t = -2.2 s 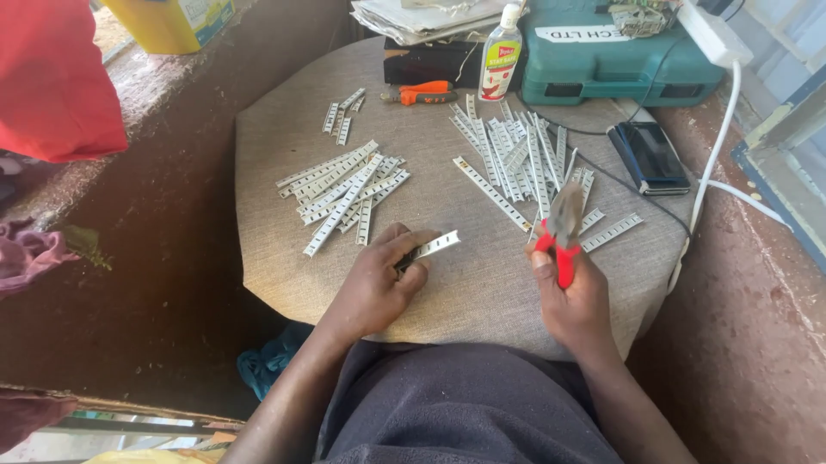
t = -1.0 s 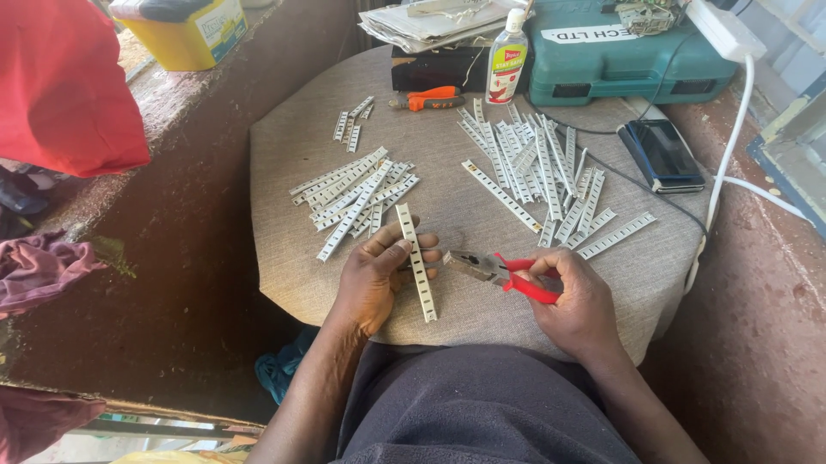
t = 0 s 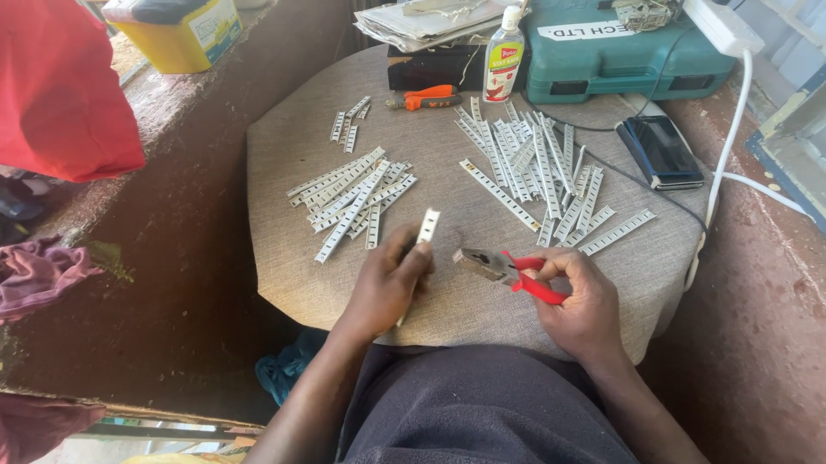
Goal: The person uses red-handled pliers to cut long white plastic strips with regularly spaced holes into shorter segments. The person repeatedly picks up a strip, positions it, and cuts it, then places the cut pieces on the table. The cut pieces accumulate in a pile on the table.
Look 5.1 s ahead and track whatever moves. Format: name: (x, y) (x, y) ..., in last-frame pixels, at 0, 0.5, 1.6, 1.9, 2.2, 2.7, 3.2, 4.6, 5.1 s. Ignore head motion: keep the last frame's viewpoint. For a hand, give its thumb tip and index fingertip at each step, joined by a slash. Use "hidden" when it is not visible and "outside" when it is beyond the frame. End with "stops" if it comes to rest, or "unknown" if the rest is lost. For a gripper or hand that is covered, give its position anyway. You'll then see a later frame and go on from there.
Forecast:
red-handled pliers: (511, 272) (560, 265) (647, 232) (617, 230) (598, 242) (533, 262) (520, 262) (521, 271) (529, 276)
white perforated strip: (416, 262) (384, 197) (379, 211) stops
white perforated strip with brown stains: (499, 195) (499, 195) (469, 217) (441, 231) (405, 238) (378, 249) (376, 254) (390, 284) (396, 284)
left hand: (420, 248)/(430, 230) (404, 189)/(408, 166) (504, 233)/(493, 223) (485, 234)/(480, 221) (453, 243)/(454, 224) (433, 256)/(443, 242) (429, 261)/(438, 250) (445, 276)/(428, 281) (453, 288)/(445, 280)
right hand: (525, 272)/(544, 284) (562, 268)/(572, 278) (594, 257)/(618, 262) (579, 252)/(579, 262) (564, 273)/(543, 285) (554, 281)/(559, 264) (548, 269)/(545, 246) (551, 270)/(548, 245) (552, 259)/(576, 207)

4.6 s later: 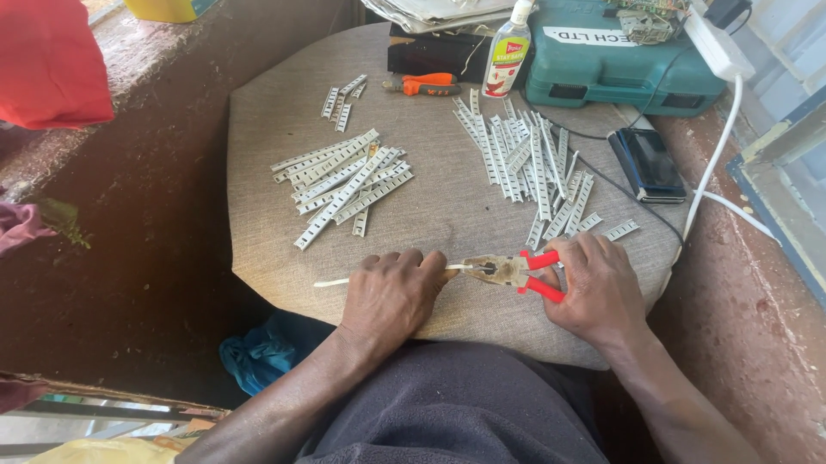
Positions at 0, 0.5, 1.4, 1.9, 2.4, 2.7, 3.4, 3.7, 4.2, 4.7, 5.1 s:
red-handled pliers: (519, 272) (531, 278) (540, 273) (535, 271) (516, 278) (498, 300) (519, 290) (516, 283) stops
left hand: (451, 271)/(430, 274) (460, 284)/(448, 275) (457, 272)/(442, 277) (457, 276)/(437, 282) (451, 273)/(431, 282) (446, 279)/(424, 285) stops
right hand: (548, 273)/(548, 249) (556, 262)/(585, 214) (600, 281)/(604, 213) (609, 286)/(603, 211) (588, 286)/(546, 250) (536, 299)/(528, 273) (578, 307)/(561, 295) (574, 288)/(560, 285) (565, 283)/(561, 283) (548, 277)/(554, 251) (534, 285)/(548, 264)

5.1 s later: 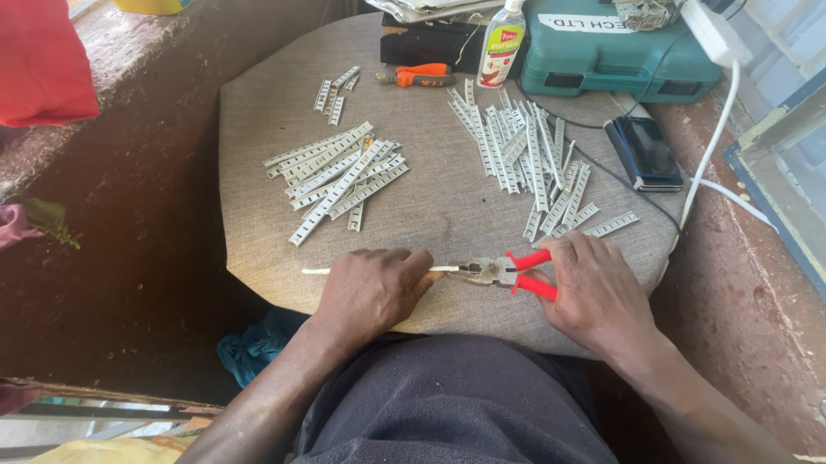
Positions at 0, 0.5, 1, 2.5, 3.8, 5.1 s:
red-handled pliers: (508, 272) (508, 272) (510, 277) (505, 286) (527, 280) (482, 257)
white perforated strip with brown stains: (381, 269) (383, 270) (382, 266) (374, 263) (322, 223) (350, 209)
left hand: (439, 273)/(418, 277) (441, 268)/(418, 274) (443, 276)/(422, 275) (427, 263)/(420, 254) (247, 161)/(304, 222) (302, 172)/(355, 195)
right hand: (528, 274)/(541, 252) (531, 278)/(544, 261) (528, 279)/(543, 247) (549, 289)/(536, 253) (519, 302)/(517, 314) (509, 288)/(518, 264)

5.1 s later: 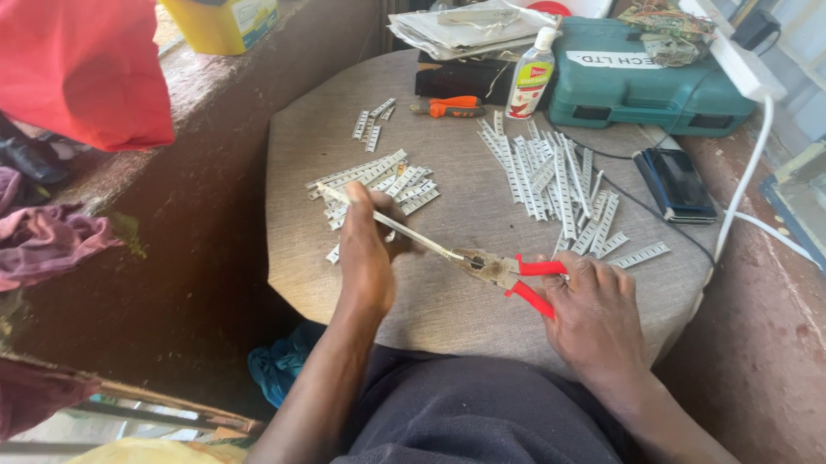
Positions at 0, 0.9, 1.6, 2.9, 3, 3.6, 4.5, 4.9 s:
red-handled pliers: (510, 275) (532, 292) (536, 291) (534, 293) (534, 295) (543, 296) stops
white perforated strip with brown stains: (390, 222) (412, 273) (412, 277) (413, 296) stops
left hand: (349, 187)/(394, 209) (457, 286)/(466, 275) (467, 293)/(459, 281) (469, 293)/(452, 293) (468, 295)/(452, 292) (470, 297)/(459, 292) stops
right hand: (536, 305)/(546, 282) (569, 297)/(563, 286) (576, 298)/(574, 289) (555, 297)/(588, 317) (554, 299)/(586, 320) (581, 306)/(581, 270) (592, 307)/(585, 281) (589, 305)/(588, 282)

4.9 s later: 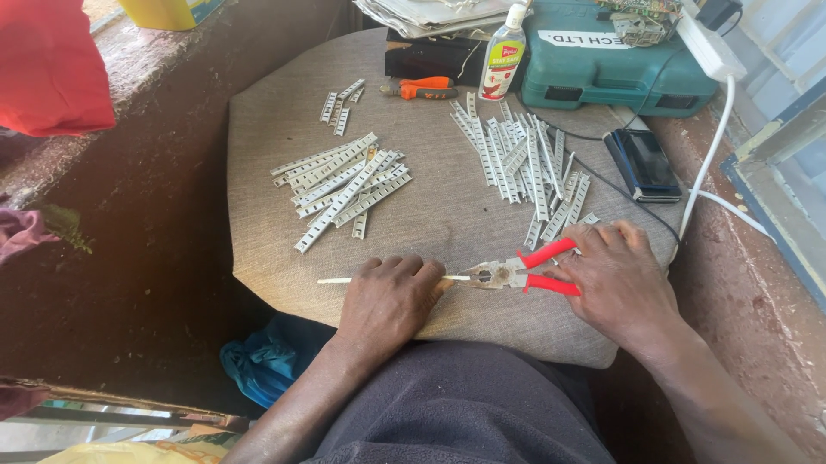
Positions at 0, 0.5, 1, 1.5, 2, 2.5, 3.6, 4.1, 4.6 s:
red-handled pliers: (518, 273) (511, 281) (509, 283) (509, 283) (524, 276) (525, 293) (499, 282) (496, 278) (503, 292)
left hand: (447, 278)/(437, 274) (458, 293)/(424, 288) (454, 290)/(419, 290) (462, 296)/(420, 286) (449, 287)/(427, 266) (439, 281)/(436, 273) (445, 267)/(418, 292) (444, 263)/(411, 291) (447, 280)/(407, 296)
right hand: (564, 284)/(563, 261) (530, 293)/(565, 299) (526, 289)/(557, 305) (524, 288)/(548, 284) (531, 295)/(550, 277) (529, 317)/(522, 309) (492, 306)/(501, 281) (491, 302)/(499, 274) (494, 315)/(492, 282)

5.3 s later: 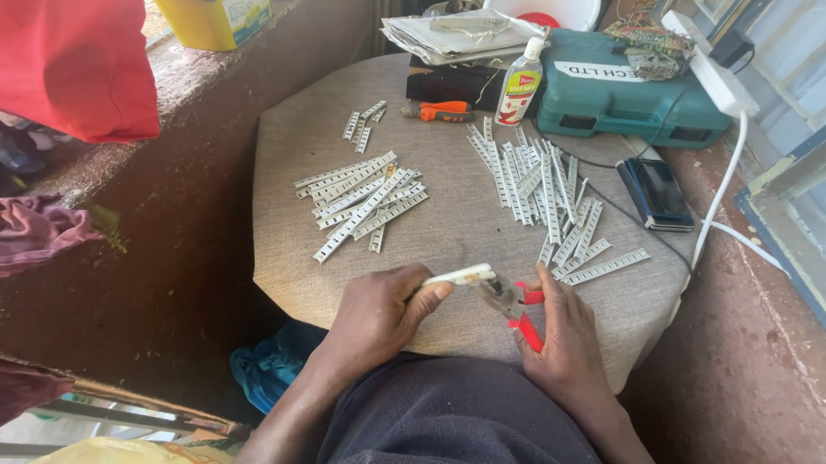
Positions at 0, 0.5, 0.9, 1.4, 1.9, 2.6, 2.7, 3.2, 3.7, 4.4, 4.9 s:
red-handled pliers: (511, 303) (518, 309) (514, 312) (508, 314) (530, 337) (545, 335) (561, 335) (577, 335) (574, 329) (579, 325) (578, 318)
white perforated strip with brown stains: (423, 284) (394, 270) (417, 265) (398, 180) (402, 204) stops
white perforated strip: hidden (558, 248) (558, 248) (558, 248) (558, 248) (485, 257) (479, 258) (466, 252) (466, 260) (464, 281) (456, 255)
left hand: (447, 290)/(420, 307) (380, 225)/(411, 224) (419, 243)/(435, 221) (412, 185)/(406, 160) (551, 260)/(527, 249) (450, 276)/(444, 271) (452, 281)/(448, 273) (442, 263)/(445, 248) (473, 267)/(461, 256) (460, 264)/(455, 260) (448, 254)/(447, 242)
right hand: (516, 331)/(540, 264) (518, 328)/(540, 273) (518, 335)/(541, 275) (514, 340)/(536, 280) (515, 338)/(544, 296) (533, 334)/(559, 295) (539, 334)/(564, 295) (545, 327)/(567, 293) (543, 322)/(571, 292) (544, 322)/(564, 293) (545, 320)/(564, 291)

